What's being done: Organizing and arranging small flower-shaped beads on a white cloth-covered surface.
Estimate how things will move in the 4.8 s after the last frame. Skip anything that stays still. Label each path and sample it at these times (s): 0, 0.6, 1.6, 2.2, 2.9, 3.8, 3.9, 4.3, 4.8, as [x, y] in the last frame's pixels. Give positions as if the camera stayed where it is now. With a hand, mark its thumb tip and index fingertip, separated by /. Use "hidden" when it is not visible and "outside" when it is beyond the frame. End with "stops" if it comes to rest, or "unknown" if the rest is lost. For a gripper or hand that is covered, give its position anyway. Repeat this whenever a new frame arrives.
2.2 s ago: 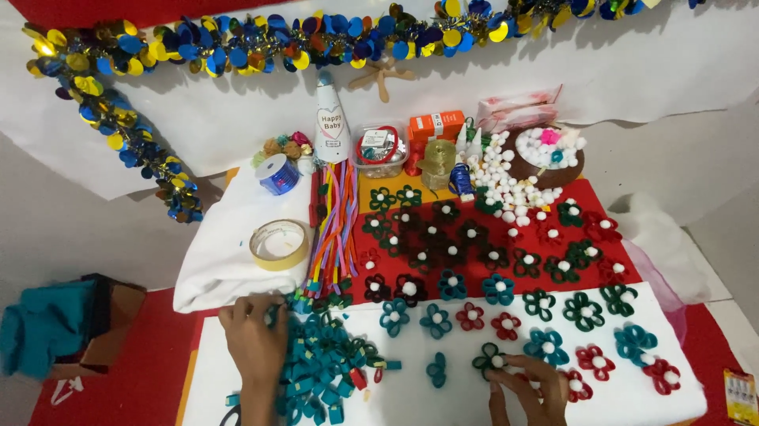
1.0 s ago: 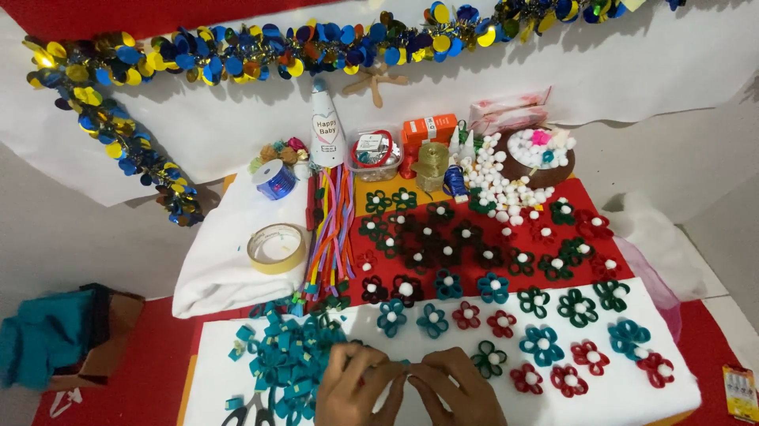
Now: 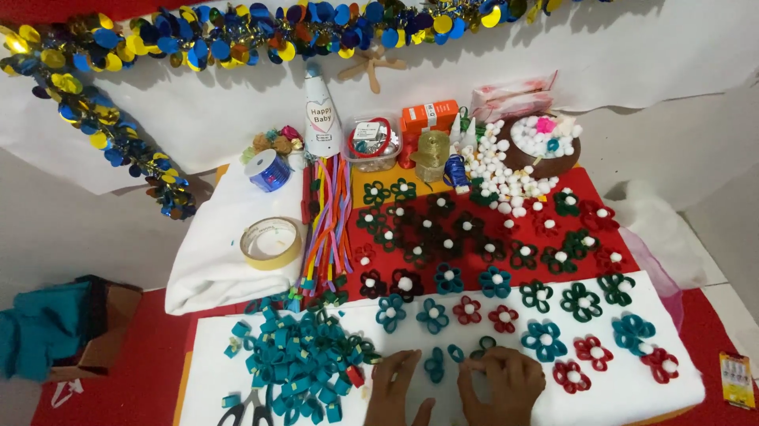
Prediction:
teal felt loop: hidden hidden hidden [269, 357] [421, 385] [449, 390] [459, 384] hidden hidden
left hand: [431, 402]/[420, 353] [438, 391]/[430, 348] [444, 384]/[430, 349] [286, 338]/[274, 338] [413, 387]/[413, 385] [451, 410]/[441, 387] [442, 405]/[428, 363] [419, 383]/[438, 344] [429, 383]/[439, 348]
right hand: [463, 361]/[470, 364] [462, 372]/[458, 368] [456, 370]/[455, 358] [476, 377]/[476, 362] [422, 398]/[427, 388] [458, 393]/[456, 385] [469, 382]/[468, 379] [457, 373]/[460, 374] [457, 370]/[459, 369]

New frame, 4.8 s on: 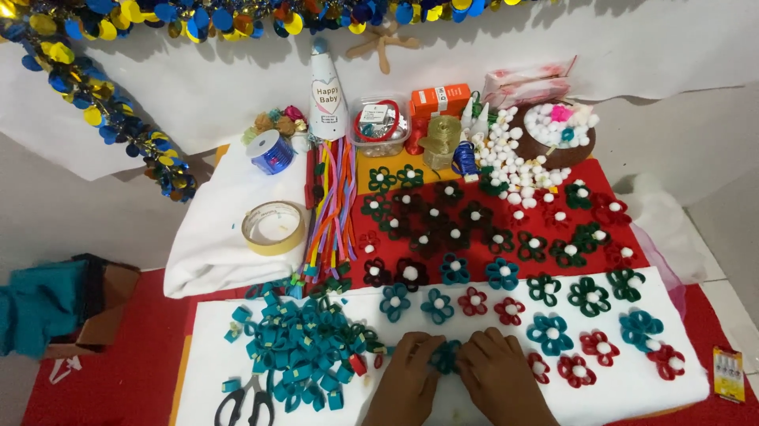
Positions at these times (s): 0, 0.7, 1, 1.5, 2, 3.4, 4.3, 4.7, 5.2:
white pom-pom: hidden hidden hidden [545, 122] hidden [446, 357] stops
left hand: [432, 373]/[443, 339] [418, 398]/[427, 386] [430, 395]/[428, 379] [430, 391]/[428, 377] [422, 385]/[421, 367] [406, 376]/[396, 336] [350, 313]/[343, 292] [359, 286]/[354, 279] [321, 342]/[296, 307]
right hand: [460, 361]/[462, 360] [550, 174]/[540, 166] [545, 136]/[525, 115] [552, 126]/[551, 121] [490, 313]/[473, 299] [478, 362]/[471, 348] [468, 376]/[464, 350] [475, 378]/[472, 358] [469, 383]/[464, 344]

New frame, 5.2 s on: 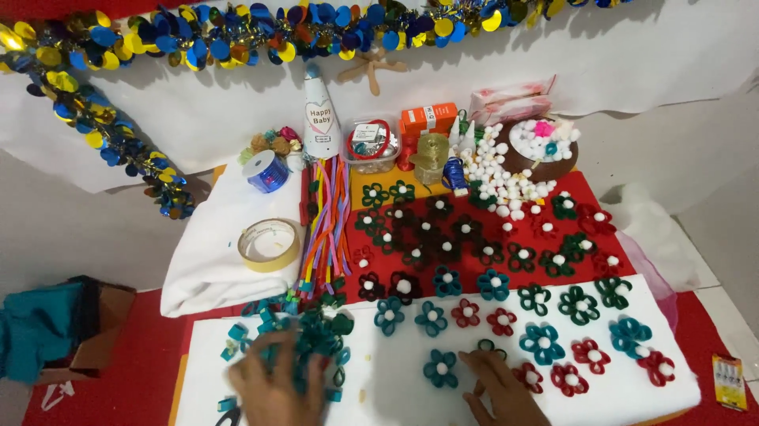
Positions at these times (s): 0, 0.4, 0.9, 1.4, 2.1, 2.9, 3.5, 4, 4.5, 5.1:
teal felt flower: [441, 368] [440, 369] [443, 367] [454, 348] [459, 351] [453, 346] stops
white pom-pom: [441, 368] [441, 369] [443, 366] [453, 346] stops
teal felt loop: hidden hidden hidden hidden hidden hidden hidden [280, 371] [392, 389] [412, 389]
left hand: [318, 355]/[293, 321] [437, 390]/[432, 341] [441, 386]/[444, 350] [453, 367]/[457, 331] [468, 364]/[469, 334] [437, 370]/[430, 337] [291, 358]/[277, 341] [299, 359]/[277, 333] [404, 395]/[400, 381] [412, 406]/[408, 385]
right hand: [466, 394]/[460, 355] [458, 390]/[452, 348] [456, 381]/[450, 352] [469, 365]/[462, 331] [477, 362]/[478, 355] [469, 364]/[473, 331] [487, 377]/[490, 346] [479, 387]/[478, 360] [472, 396]/[469, 370] [425, 397]/[419, 388]

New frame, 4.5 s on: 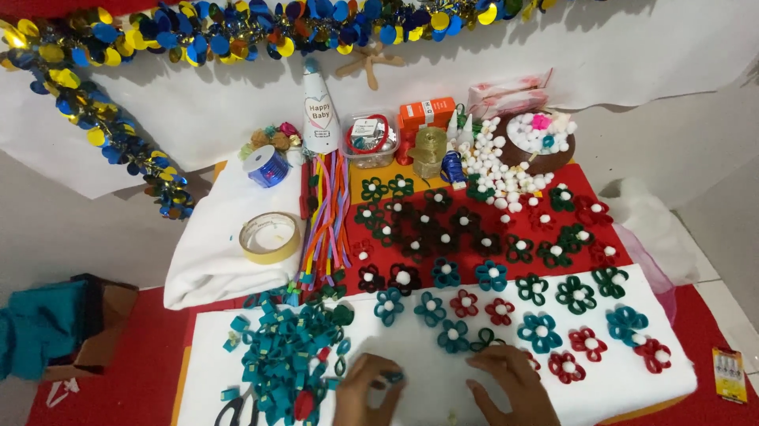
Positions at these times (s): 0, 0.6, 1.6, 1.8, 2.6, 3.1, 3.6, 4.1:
teal felt loop: [393, 377] [412, 378] [402, 375] [402, 375] [408, 360] [407, 369] stops
teal felt loop: hidden hidden [333, 353] [365, 366] [403, 377] stops
left hand: [404, 384]/[401, 370] [412, 395]/[409, 374] [337, 361]/[325, 352] [370, 373]/[359, 362] [406, 391]/[400, 365] [407, 386]/[398, 358] [371, 372]/[352, 346] [283, 357]/[270, 351]
right hand: [471, 384]/[468, 359] [425, 386]/[419, 377] [426, 387]/[421, 364] [401, 387]/[396, 372] [416, 372]/[417, 366] [415, 388]/[413, 378] [411, 390]/[414, 378] [422, 401]/[421, 366]

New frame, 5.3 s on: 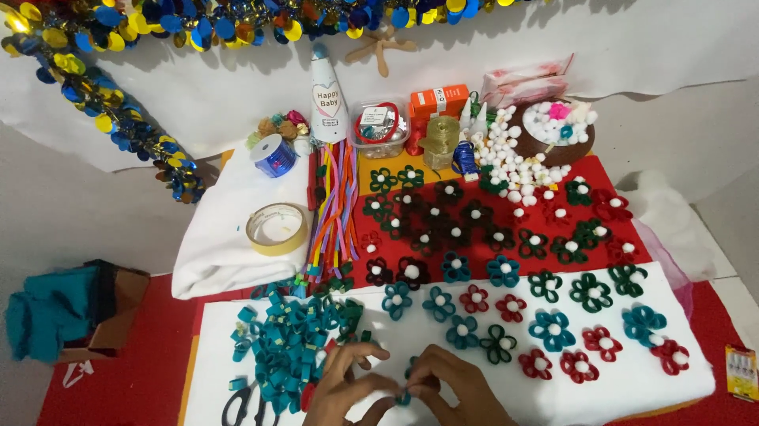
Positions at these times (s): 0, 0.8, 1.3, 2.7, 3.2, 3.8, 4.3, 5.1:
teal felt loop: [403, 398] [416, 383] [419, 388] hidden hidden hidden hidden hidden
teal felt loop: hidden hidden hidden hidden [312, 356] [359, 366] [413, 364] [417, 363]
left hand: [399, 395]/[399, 390] [405, 383]/[407, 369] [400, 383]/[393, 363] [310, 348]/[297, 338] [310, 362]/[301, 351] [359, 377]/[361, 356] [408, 369]/[418, 357] [417, 375]/[422, 352]
right hand: [410, 382]/[410, 391] [428, 385]/[425, 384] [426, 392]/[427, 389] [430, 382]/[422, 350] [368, 367]/[354, 337] [405, 365]/[399, 351] [432, 365]/[425, 358] [440, 371]/[427, 354]

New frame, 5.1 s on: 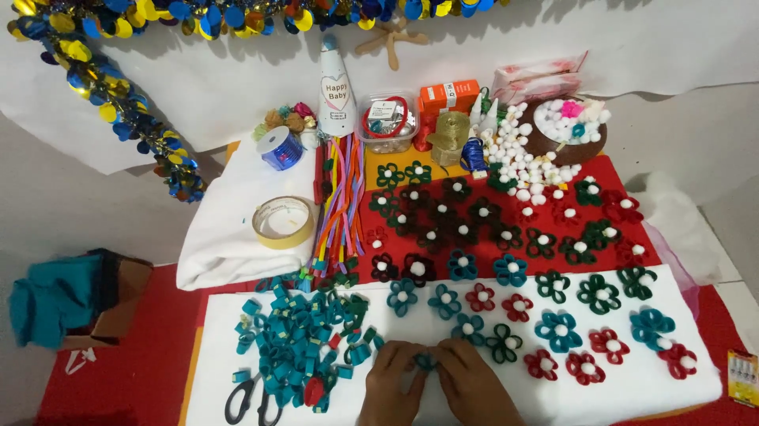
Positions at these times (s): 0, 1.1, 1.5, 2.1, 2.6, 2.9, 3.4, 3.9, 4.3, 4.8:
teal felt loop: hidden hidden hidden hidden [349, 334] [404, 381] [429, 381] [416, 376] stops
left hand: [419, 372]/[424, 350] [361, 358]/[350, 340] [351, 320]/[336, 311] [332, 322]/[318, 303] [339, 339]/[343, 316] [398, 374]/[392, 362] [404, 386]/[409, 355] [416, 386]/[415, 353] [424, 377]/[422, 358] [422, 375]/[419, 354]
right hand: [442, 369]/[429, 352] [452, 387]/[444, 373] [454, 391]/[445, 378] [454, 392]/[445, 383] [438, 391]/[433, 380] [421, 380]/[409, 369] [440, 386]/[436, 379] [427, 383]/[424, 382] [438, 379]/[431, 386] [433, 380]/[430, 357]

